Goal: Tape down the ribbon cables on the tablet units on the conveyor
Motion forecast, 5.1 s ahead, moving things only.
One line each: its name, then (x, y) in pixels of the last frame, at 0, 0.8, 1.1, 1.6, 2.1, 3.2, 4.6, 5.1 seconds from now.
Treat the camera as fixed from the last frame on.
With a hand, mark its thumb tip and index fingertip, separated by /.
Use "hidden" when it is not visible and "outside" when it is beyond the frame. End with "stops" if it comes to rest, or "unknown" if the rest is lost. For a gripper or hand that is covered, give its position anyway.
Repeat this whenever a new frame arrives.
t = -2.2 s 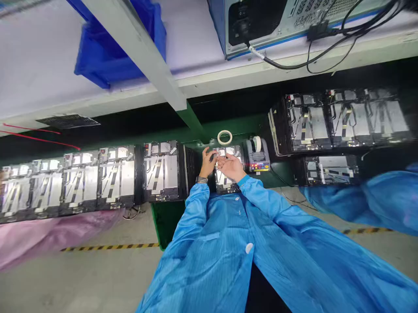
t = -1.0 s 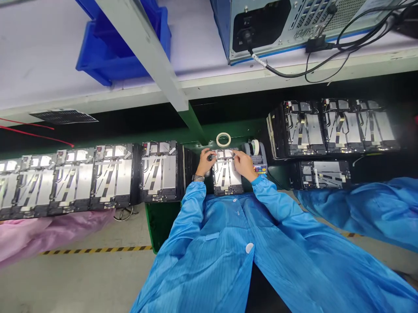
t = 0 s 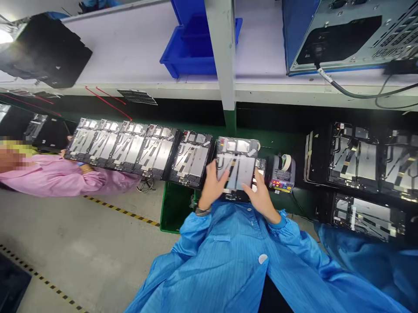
open tablet unit with ribbon cables: (236, 169) (187, 156) stops
open tablet unit with ribbon cables: (258, 174) (258, 174) (253, 178) stops
small strip of tape: hidden hidden hidden (276, 193) (278, 193) (267, 149) hidden hidden
left hand: (226, 172)/(218, 159) (221, 167)/(222, 158) (242, 162)/(238, 154) (243, 157)/(243, 155) (260, 166)/(256, 155) stops
right hand: (243, 184)/(251, 165) (245, 180)/(242, 180) (284, 194)/(284, 198) (277, 195)/(278, 196) (274, 190)/(279, 193) (265, 165)/(267, 150) (263, 167)/(258, 157) (260, 166)/(259, 153)

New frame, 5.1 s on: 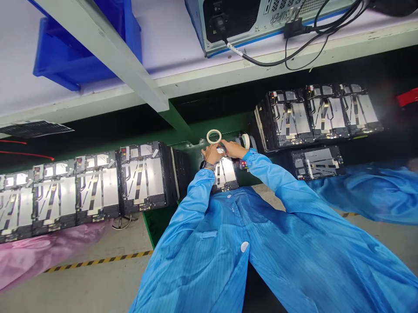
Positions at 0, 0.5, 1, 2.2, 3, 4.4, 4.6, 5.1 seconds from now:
small strip of tape: hidden hidden (228, 130) (205, 150) (205, 150) (208, 164) stops
left hand: (226, 153)/(221, 147) (225, 153)/(221, 147) (225, 153)/(221, 148) (206, 160)/(203, 155) (208, 158)/(205, 155) (207, 160)/(204, 153) (207, 160)/(205, 154) (207, 159)/(208, 155)
right hand: (226, 154)/(221, 142) (227, 155)/(222, 142) (229, 147)/(229, 132) (212, 157)/(204, 149) (213, 157)/(204, 148) (212, 163)/(209, 159) stops

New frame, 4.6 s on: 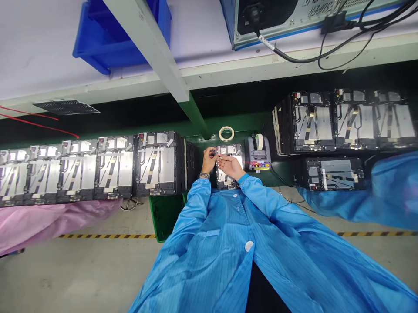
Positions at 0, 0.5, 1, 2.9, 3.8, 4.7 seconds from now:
open tablet unit with ribbon cables: (229, 167) (229, 167) (229, 167) (231, 164) (115, 175) (49, 173)
left hand: (217, 156)/(216, 150) (217, 155)/(218, 151) (217, 156)/(219, 151) (232, 172)/(218, 160) (101, 175)/(95, 170) (28, 179)/(33, 173)
right hand: (222, 158)/(220, 155) (222, 156)/(220, 154) (224, 158)/(221, 155) (236, 173)/(239, 165) (134, 191)/(135, 159) (213, 154)/(215, 144)

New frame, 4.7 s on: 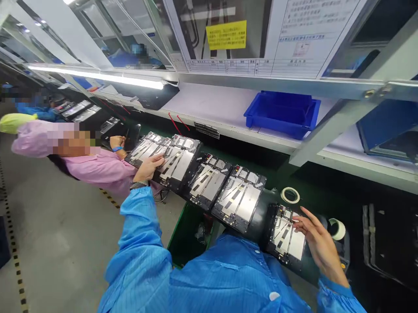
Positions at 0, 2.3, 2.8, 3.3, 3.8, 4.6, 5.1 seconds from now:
open tablet unit with ribbon cables: (178, 161) hidden hidden hidden (196, 169) stops
small strip of tape: hidden (323, 256) (320, 259) (318, 260) (334, 261) (310, 202) (317, 205)
right hand: (303, 217)/(300, 206) (319, 255)/(325, 265) (323, 261)/(329, 271) (319, 256)/(327, 267) (328, 260)/(343, 263) (308, 220)/(312, 204) (314, 219)/(318, 205)

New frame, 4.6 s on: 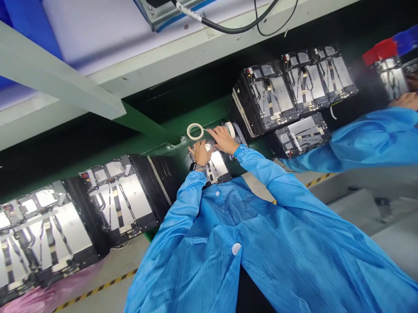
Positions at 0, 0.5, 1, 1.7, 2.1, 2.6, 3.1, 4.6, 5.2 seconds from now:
small strip of tape: (206, 130) (210, 127) hidden hidden hidden (211, 118) hidden (195, 155) (195, 160)
left hand: (212, 148)/(206, 140) (212, 147)/(206, 141) (211, 147)/(206, 141) (212, 146)/(206, 141) (212, 146)/(206, 141) (213, 148)/(206, 142) (187, 156)/(184, 152) (196, 156)/(191, 156) (195, 158)/(189, 153)
right hand: (215, 144)/(208, 130) (216, 140)/(210, 127) (217, 146)/(206, 135) (213, 148)/(206, 133) (213, 148)/(205, 129) (215, 135)/(214, 121) (210, 157)/(204, 147) (199, 157)/(196, 152) (199, 161)/(195, 158)

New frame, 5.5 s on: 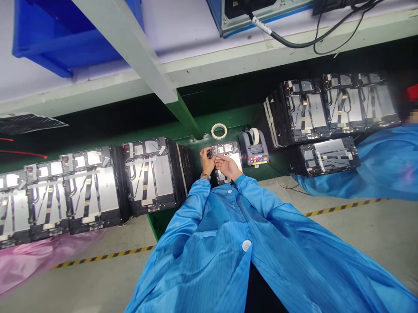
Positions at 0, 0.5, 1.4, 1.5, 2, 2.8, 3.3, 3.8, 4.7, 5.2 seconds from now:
open tablet unit with ribbon cables: (226, 163) (226, 163) (227, 163) (227, 163) (228, 163) (229, 162) (144, 175) (145, 178) (143, 175) (143, 175)
left hand: (215, 156)/(212, 149) (215, 155)/(216, 151) (215, 154)/(216, 151) (215, 154)/(216, 151) (216, 153)/(216, 151) (228, 171)/(211, 160) (126, 186)/(107, 174) (133, 183)/(114, 173) (145, 189)/(118, 175) (224, 170)/(219, 159)
right hand: (220, 157)/(216, 155) (221, 156)/(217, 155) (224, 158)/(216, 152) (225, 159)/(217, 152) (236, 156)/(232, 149) (236, 171)/(242, 157) (159, 200)/(166, 161) (164, 204)/(167, 167) (227, 175)/(226, 175) (257, 166)/(258, 167)

